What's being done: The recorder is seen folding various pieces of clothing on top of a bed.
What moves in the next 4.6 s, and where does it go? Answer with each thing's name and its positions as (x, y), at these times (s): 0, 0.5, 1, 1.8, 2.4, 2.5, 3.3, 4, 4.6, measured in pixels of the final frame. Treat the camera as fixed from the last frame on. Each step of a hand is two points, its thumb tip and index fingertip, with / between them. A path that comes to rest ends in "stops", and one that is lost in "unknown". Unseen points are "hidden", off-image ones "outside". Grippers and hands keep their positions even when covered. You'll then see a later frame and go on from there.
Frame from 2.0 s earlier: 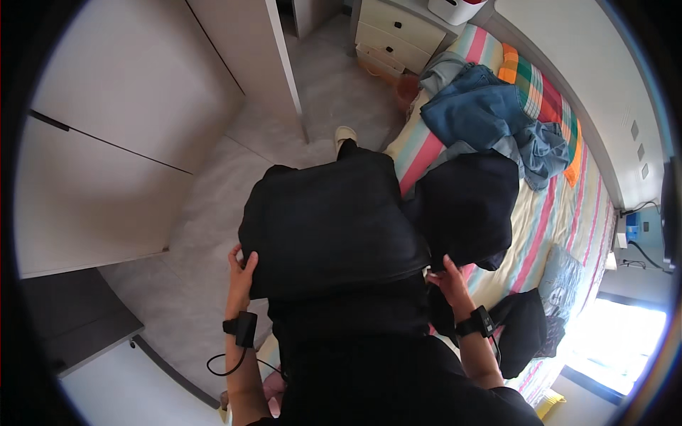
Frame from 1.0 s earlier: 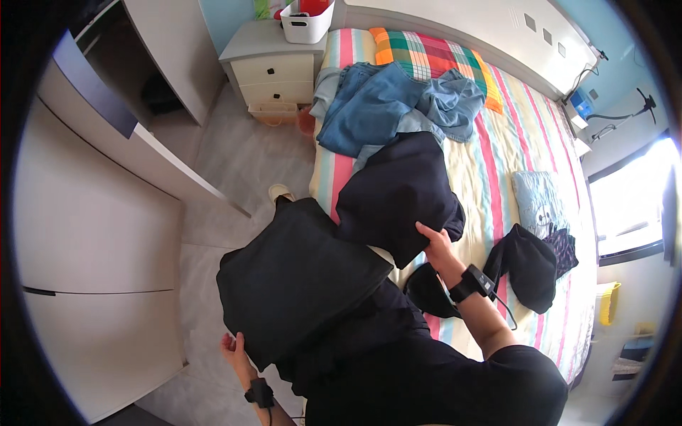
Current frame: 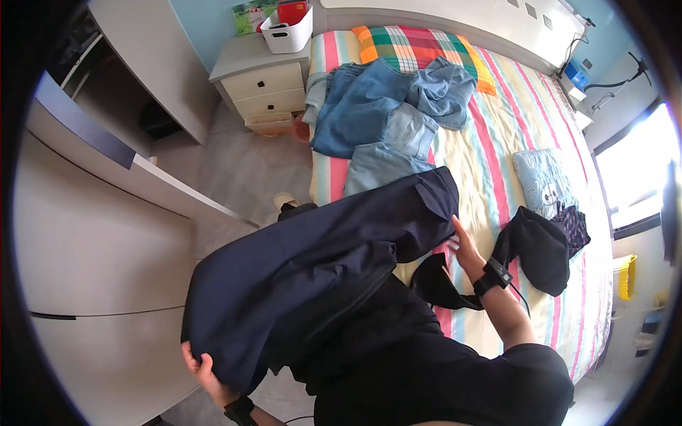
dark navy trousers: (320, 256) (322, 250) (334, 264) (346, 257) (347, 260) (348, 259) (346, 259) (333, 267) (311, 263)
left hand: (208, 349)/(198, 336) (197, 348)/(182, 339) (222, 375)/(220, 376) (275, 297)/(267, 285) (266, 310)/(264, 313) (267, 310)/(265, 314) (273, 312)/(270, 314) (274, 310)/(272, 311) (376, 250)/(372, 242)
right hand: (453, 218)/(449, 227) (451, 159)/(451, 153) (462, 236)/(456, 231) (450, 250)/(445, 243) (458, 256)/(455, 254) (457, 257)/(454, 255) (422, 206)/(418, 205) (399, 223)/(391, 220) (387, 244)/(384, 240)

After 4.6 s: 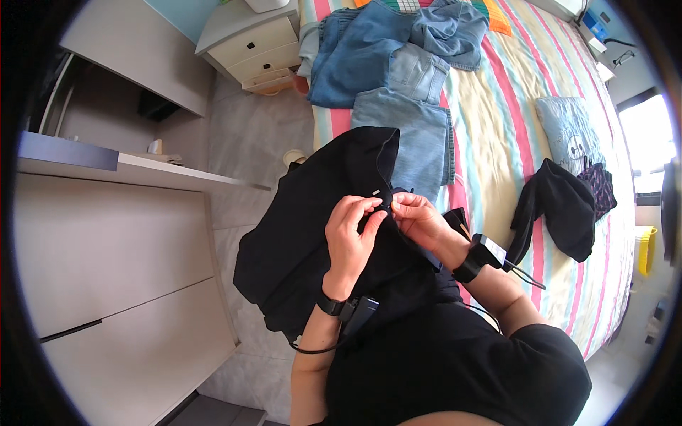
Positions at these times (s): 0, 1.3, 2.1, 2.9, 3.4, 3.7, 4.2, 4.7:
dark navy trousers: (314, 229) (314, 232) (310, 234) (342, 225) (335, 222) (341, 218) (337, 223) (326, 227)
left hand: (381, 211)/(376, 204) (378, 208)/(372, 211) (381, 208)/(374, 209) (250, 269)/(239, 263) (244, 262)/(239, 259) (239, 276)/(236, 276) (312, 323)/(292, 312) (326, 310)/(313, 302)
right hand: (396, 202)/(392, 198) (394, 206)/(389, 204) (390, 209)/(386, 206) (438, 124)/(426, 140) (418, 113)/(405, 94) (445, 129)/(441, 119) (458, 216)/(438, 200) (467, 143)/(462, 139)

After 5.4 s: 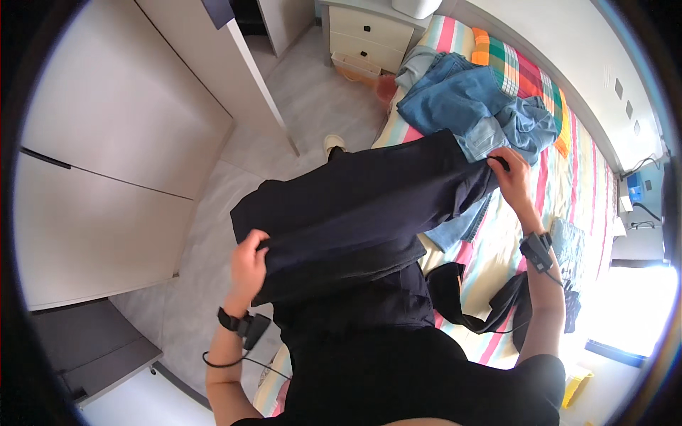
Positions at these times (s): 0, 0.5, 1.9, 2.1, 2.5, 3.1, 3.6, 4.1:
dark navy trousers: (362, 208) (351, 204) (233, 93) (251, 79) (309, 95) (336, 108) (377, 219) (382, 218)
left hand: (265, 249)/(265, 240) (256, 213)/(249, 212) (202, 295)/(196, 300) (233, 291)/(226, 293) (209, 291)/(205, 290) (113, 235)/(112, 228) (239, 282)/(237, 269) (324, 187)/(319, 166)
right hand: (493, 159)/(495, 155) (429, 152)/(430, 141) unknown

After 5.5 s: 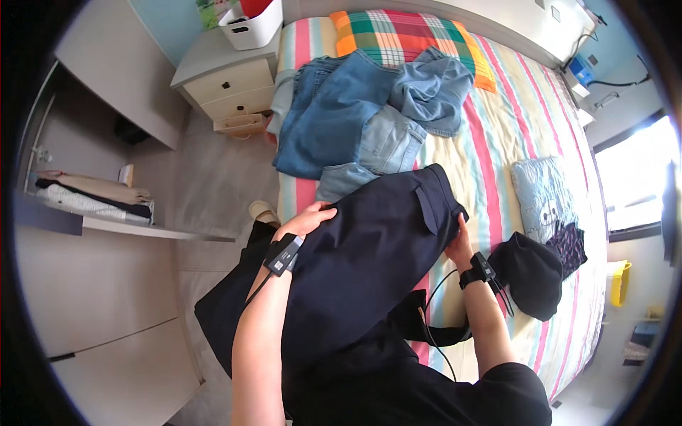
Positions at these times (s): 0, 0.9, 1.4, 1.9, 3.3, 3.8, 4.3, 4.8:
dark navy trousers: (352, 261) (336, 274) (328, 277) (314, 283) (305, 282) (301, 284) (293, 293) (285, 304)
left hand: (334, 206)/(337, 205) (299, 229)/(292, 236) (274, 239)/(267, 248) (220, 293)/(214, 303) (251, 366)/(256, 361) (246, 367)/(251, 363) (223, 379)/(225, 375) (200, 384)/(199, 382)
right hand: (460, 213)/(442, 216) (457, 211)/(441, 212) (457, 208)/(442, 208) (458, 205)/(444, 208) (464, 198)/(450, 198) (461, 198)/(447, 199) (460, 197)/(445, 199) (464, 186)/(451, 185)

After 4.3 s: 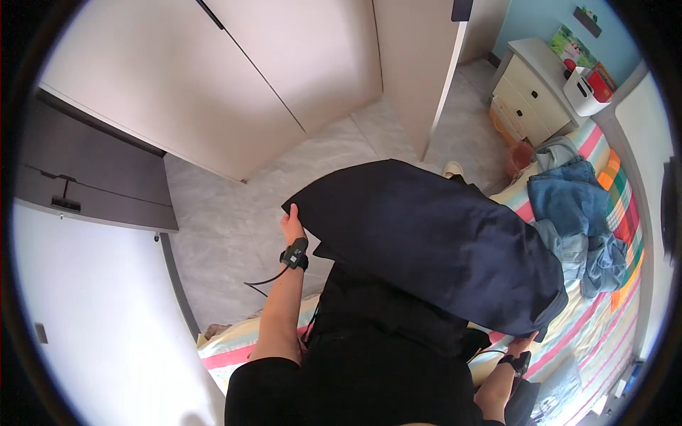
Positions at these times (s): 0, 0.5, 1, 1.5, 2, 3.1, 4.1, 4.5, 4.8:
dark navy trousers: (426, 240) (430, 239) (464, 251) (434, 261) (436, 258) (435, 259) (436, 260) (436, 256) (434, 256)
left hand: (293, 204)/(297, 205) (283, 182)/(281, 181) (261, 182)/(258, 180) (324, 216)/(325, 214) (344, 193)/(341, 182) (345, 183)/(345, 167) (357, 185)/(357, 172) (338, 157)/(339, 143) (341, 163)/(339, 148)
right hand: (539, 331)/(530, 322) (553, 328)/(547, 319) (599, 352)/(595, 340) (544, 361)/(539, 355) (530, 360)/(524, 351) stops

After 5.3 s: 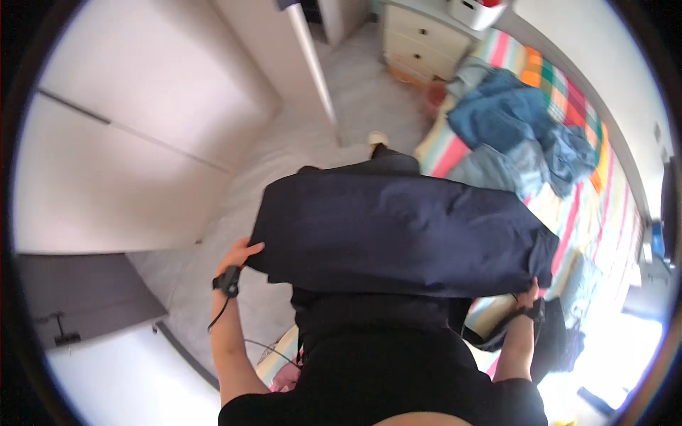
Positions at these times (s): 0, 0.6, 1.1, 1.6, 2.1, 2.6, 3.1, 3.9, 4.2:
dark navy trousers: (400, 234) (429, 238) (450, 201) (456, 217) (108, 371) (100, 373) (99, 338) (124, 279) (120, 295)
left hand: (263, 243)/(265, 241) (248, 239)/(246, 230) (171, 173)/(179, 163) (199, 232)/(195, 228) unknown
right hand: (539, 276)/(527, 270) (581, 266)/(575, 256) (629, 241)/(624, 228) (626, 130)/(600, 98) unknown

